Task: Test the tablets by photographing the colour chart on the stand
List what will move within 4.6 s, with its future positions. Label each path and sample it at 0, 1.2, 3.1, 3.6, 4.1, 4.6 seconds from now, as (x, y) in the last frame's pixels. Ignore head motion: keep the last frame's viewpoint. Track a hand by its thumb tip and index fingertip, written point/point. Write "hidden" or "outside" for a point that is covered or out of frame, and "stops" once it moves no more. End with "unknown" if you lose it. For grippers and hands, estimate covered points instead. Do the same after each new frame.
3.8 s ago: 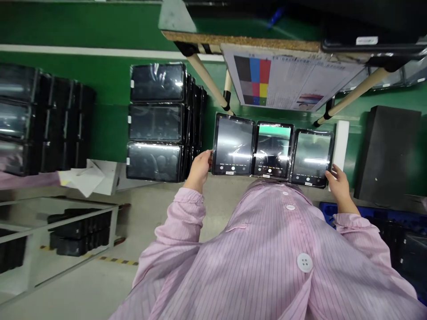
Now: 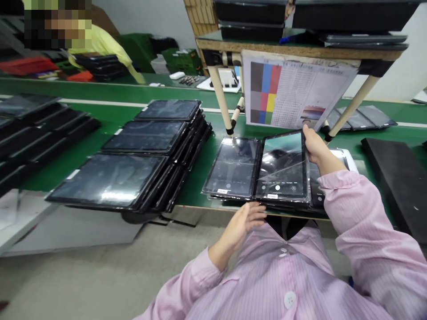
black tablet: (284, 166) (269, 147) (281, 168) (290, 171) stops
black tablet: (330, 174) (330, 174) (330, 174) (343, 181) (357, 201) (299, 156)
left hand: (250, 202)/(257, 207) (259, 194)/(226, 158) (260, 162)/(260, 149) (283, 190)/(279, 174) (309, 205)/(318, 216) (250, 187)/(251, 169)
right hand: (304, 122)/(296, 132) (319, 142)/(291, 127) (345, 155)/(342, 161) (354, 145)/(342, 153) unknown

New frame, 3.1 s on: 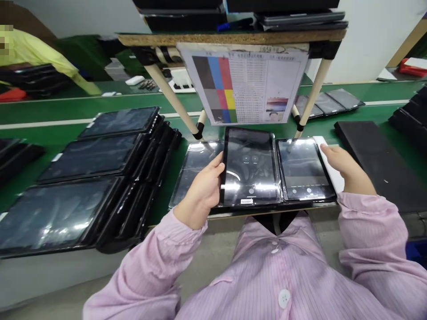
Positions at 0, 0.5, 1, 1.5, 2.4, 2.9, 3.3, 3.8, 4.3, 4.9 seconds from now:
black tablet: (304, 170) (310, 170) (319, 190) (235, 157) (223, 140) (225, 142) (249, 148) (311, 169) (316, 155) (315, 159)
left hand: (228, 163)/(228, 149) (254, 189)/(250, 172) (281, 199)/(295, 208) (211, 195)/(213, 174) (247, 192)/(184, 159) (197, 182)/(188, 154) (219, 176)/(209, 155) (289, 165)/(282, 158) (277, 167)/(269, 151) (272, 174)/(264, 154)
right hand: (317, 141)/(316, 147) (324, 129)/(315, 139) unknown

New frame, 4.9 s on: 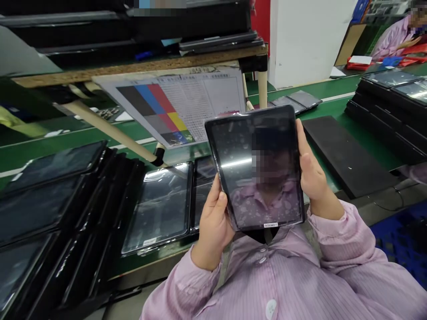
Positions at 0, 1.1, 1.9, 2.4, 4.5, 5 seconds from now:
black tablet: (160, 206) (160, 206) (160, 206) (160, 206) (163, 214) (218, 207)
black tablet: (204, 188) (204, 188) (204, 188) (204, 188) (226, 189) (286, 173)
black tablet: (258, 169) (278, 171) (275, 174) (275, 174) (276, 174) (339, 171)
left hand: (224, 191)/(217, 171) (249, 180)/(244, 166) (202, 192)/(210, 181) (142, 207)/(155, 191) unknown
right hand: (306, 150)/(291, 118) (319, 138)/(298, 126) (274, 168)/(267, 164) (265, 182)/(251, 169) (285, 154)/(281, 160) (349, 156)/(348, 152)

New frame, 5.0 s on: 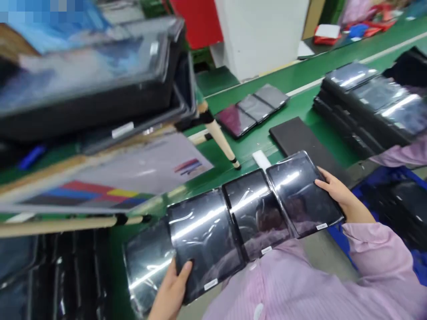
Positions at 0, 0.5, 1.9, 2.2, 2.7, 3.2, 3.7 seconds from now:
black tablet: (204, 242) (291, 157) (300, 135) (300, 134) (307, 121) (305, 116) (305, 116)
black tablet: (257, 213) (369, 177) (331, 149) (331, 147) (329, 135) (323, 138) (323, 138)
black tablet: (304, 194) outside (353, 179) (354, 176) (344, 164) stops
black foam sheet: (300, 140) (300, 140) hidden (305, 159) (301, 105) (140, 68) (142, 263)
left hand: (194, 255)/(191, 246) (273, 159)/(272, 153) unknown
right hand: (312, 179)/(313, 166) outside (368, 183)/(363, 184) (368, 181)/(363, 183) (343, 165)/(338, 166) (307, 157)/(292, 152) (245, 211)/(242, 186)

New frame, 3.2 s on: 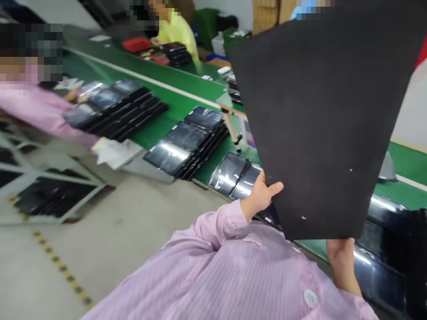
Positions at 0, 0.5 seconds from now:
black foam sheet: (324, 124) (238, 175)
left hand: (280, 185)/(279, 169) (218, 197)/(224, 198)
right hand: (349, 232)/(341, 217) (283, 207)/(291, 195)

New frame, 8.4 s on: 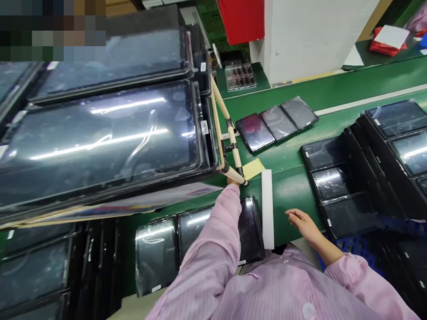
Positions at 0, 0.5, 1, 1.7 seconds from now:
yellow sticker sheet: hidden (225, 197) (268, 204) (166, 131)
right hand: (289, 214)/(286, 215) (275, 214)/(276, 216) unknown

